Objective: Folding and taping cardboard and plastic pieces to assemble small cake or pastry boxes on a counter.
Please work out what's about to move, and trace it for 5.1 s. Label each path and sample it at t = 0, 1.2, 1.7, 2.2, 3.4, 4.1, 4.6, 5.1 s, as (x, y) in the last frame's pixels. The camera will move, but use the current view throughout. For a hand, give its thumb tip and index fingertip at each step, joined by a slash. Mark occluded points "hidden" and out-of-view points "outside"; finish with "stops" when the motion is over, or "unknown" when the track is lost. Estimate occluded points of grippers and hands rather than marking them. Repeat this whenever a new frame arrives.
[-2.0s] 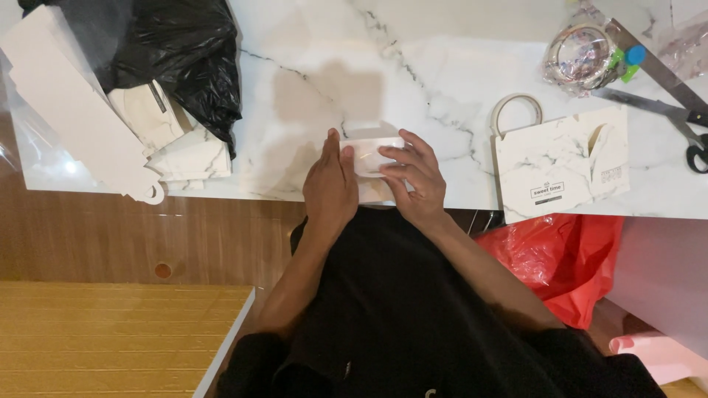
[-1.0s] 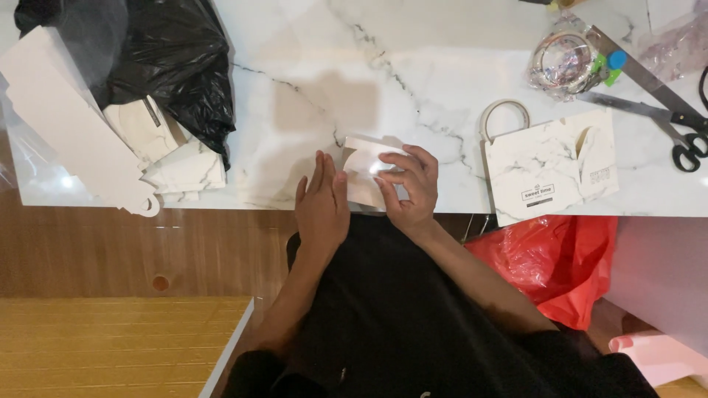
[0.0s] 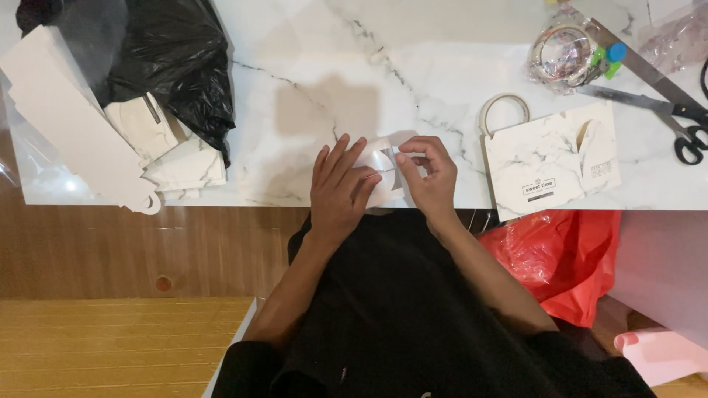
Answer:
assembled white cake box with clear sides: (379, 171) (380, 170) (382, 169) (383, 167) (381, 149) (382, 155) (387, 134) (367, 60)
left hand: (382, 177)/(374, 172) (386, 173)/(379, 167) (388, 171)/(382, 165) (389, 168)/(380, 163) (375, 157)/(374, 151) (371, 166)/(361, 122) (338, 158)/(285, 121) (317, 151)/(286, 128)
right hand: (397, 154)/(401, 147) (385, 149)/(402, 157) (394, 160)/(405, 169) (398, 172)/(410, 182) (416, 117)/(425, 133) (406, 169)/(404, 169) (411, 142)/(410, 135) (388, 58)/(387, 52)

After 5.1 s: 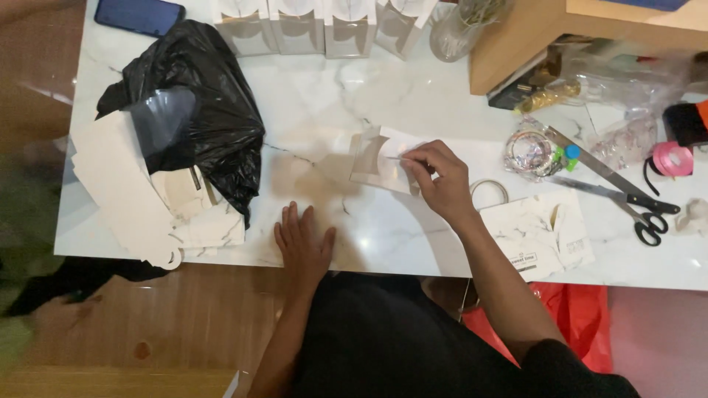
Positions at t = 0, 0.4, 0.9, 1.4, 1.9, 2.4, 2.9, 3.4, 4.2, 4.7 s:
assembled white cake box with clear sides: (387, 160) (324, 108) (263, 72) (280, 96) stops
flat white box blank with clear flaps: (124, 188) (124, 188) (124, 188) (124, 188) (135, 198) (132, 189) (138, 154) (396, 212) (399, 215) (395, 222)
left hand: (336, 229)/(312, 208) (333, 228)/(309, 212) (328, 229)/(307, 215) (331, 236)/(309, 219) (191, 221)/(152, 226) (135, 217)/(132, 217) (179, 243)/(197, 237) (382, 243)/(370, 249) (390, 255)/(390, 178) (374, 194)/(370, 176)
right hand: (404, 160)/(403, 156) (338, 101)/(335, 97) (286, 55)/(269, 39) (475, 232)/(445, 224) (490, 329)/(518, 344) (502, 264)/(523, 291) (420, 216)/(407, 211) (424, 209)/(421, 196) (426, 220)/(421, 207) (423, 226)/(418, 213)

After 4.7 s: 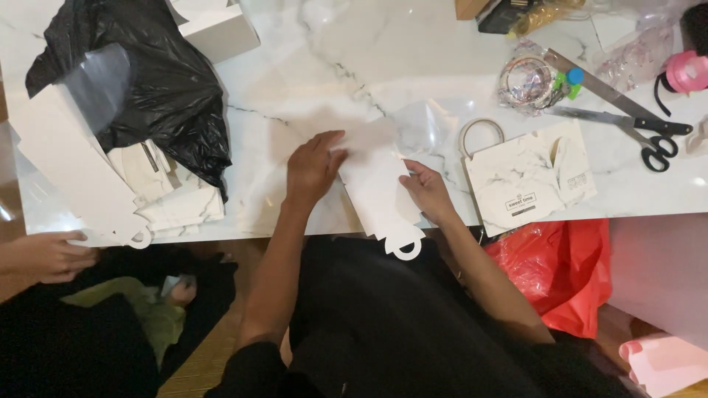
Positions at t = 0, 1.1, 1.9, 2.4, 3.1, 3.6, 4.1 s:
flat white box blank with clear flaps: (376, 179) (349, 158) (340, 135) (353, 137) (340, 129) stops
left hand: (348, 152)/(343, 132) (332, 191)/(344, 178) (343, 176)/(318, 158) (334, 190)/(345, 190) (328, 195)/(316, 182) (339, 206)/(320, 180) (336, 207)/(329, 177)
right hand: (408, 180)/(402, 167) (407, 179)/(402, 181) (376, 170)/(387, 148) (400, 186)/(398, 180) (344, 214)/(338, 172) (348, 213)/(331, 179) (387, 194)/(396, 166)

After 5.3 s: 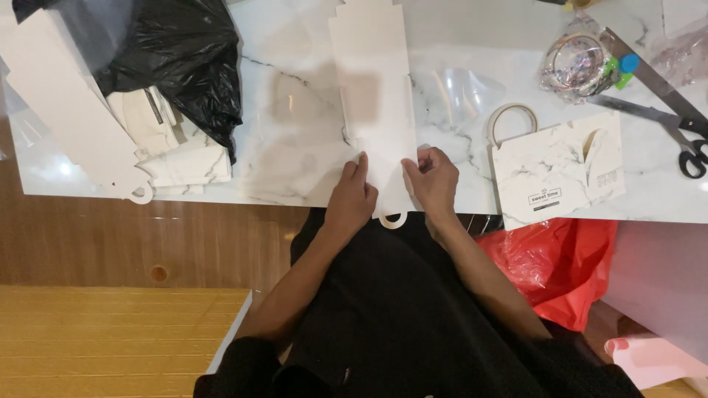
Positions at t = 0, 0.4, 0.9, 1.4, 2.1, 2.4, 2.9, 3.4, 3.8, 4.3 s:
flat white box blank with clear flaps: (376, 105) (375, 106) (377, 106) (376, 103) (376, 114) (375, 110) (379, 105) (382, 100) (360, 113) (363, 107)
left hand: (367, 188)/(362, 155) (371, 180)/(365, 154) (372, 190)/(363, 157) (363, 196)/(370, 191) (366, 206)/(366, 198) (368, 196)/(360, 159) (371, 180)/(375, 179) (337, 171)/(338, 162) (315, 133)/(300, 111) (346, 143)/(323, 112)
right hand: (404, 164)/(412, 162) (405, 164)/(411, 142) (407, 187)/(405, 157) (403, 185)/(404, 178) (395, 208)/(395, 203) (390, 194)/(398, 174) (394, 182)/(397, 174) (405, 172)/(401, 168) (396, 211)/(383, 196) (359, 161)/(353, 127)

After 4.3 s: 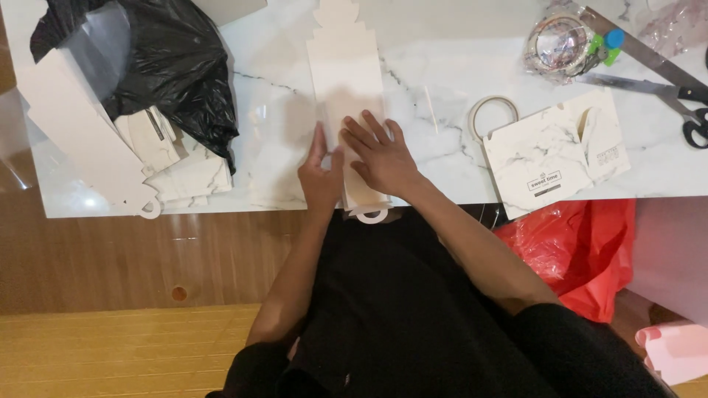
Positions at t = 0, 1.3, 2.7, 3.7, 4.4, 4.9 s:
flat white box blank with clear flaps: (352, 113) (338, 131) (380, 124) (379, 133) (381, 130) (376, 137)
left hand: (339, 148)/(315, 121) (316, 150)/(300, 123) (284, 161)/(241, 145) (343, 91)/(324, 85) (337, 76)/(334, 58) (343, 105)/(335, 100)
right hand: (355, 164)/(345, 133) (407, 134)/(407, 130) (462, 140)/(463, 142) (379, 116)/(400, 75) (382, 122)/(402, 84) (383, 101)/(397, 90)

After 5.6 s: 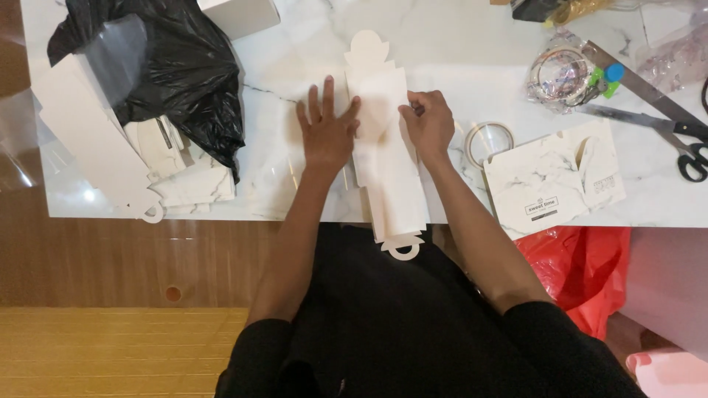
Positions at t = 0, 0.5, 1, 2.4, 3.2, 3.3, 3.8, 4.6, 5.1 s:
flat white box blank with clear flaps: (384, 147) (379, 149) (387, 148) (389, 158) (391, 169) (391, 169) (392, 169) (389, 160) (393, 159)
left hand: (355, 122)/(356, 102) (354, 114)/(341, 87) (359, 93)/(333, 71) (358, 104)/(359, 93) (375, 137)/(366, 117) (375, 137)/(368, 116) (371, 116)/(367, 94) (314, 169)/(295, 150) (314, 184)/(299, 184)
right hand: (401, 109)/(410, 100) (383, 117)/(382, 104) (399, 93)/(396, 73) (400, 95)/(397, 83) (406, 122)/(390, 101) (398, 126)/(390, 102) (390, 112)/(391, 91) (447, 178)/(441, 171) (454, 188)/(461, 177)

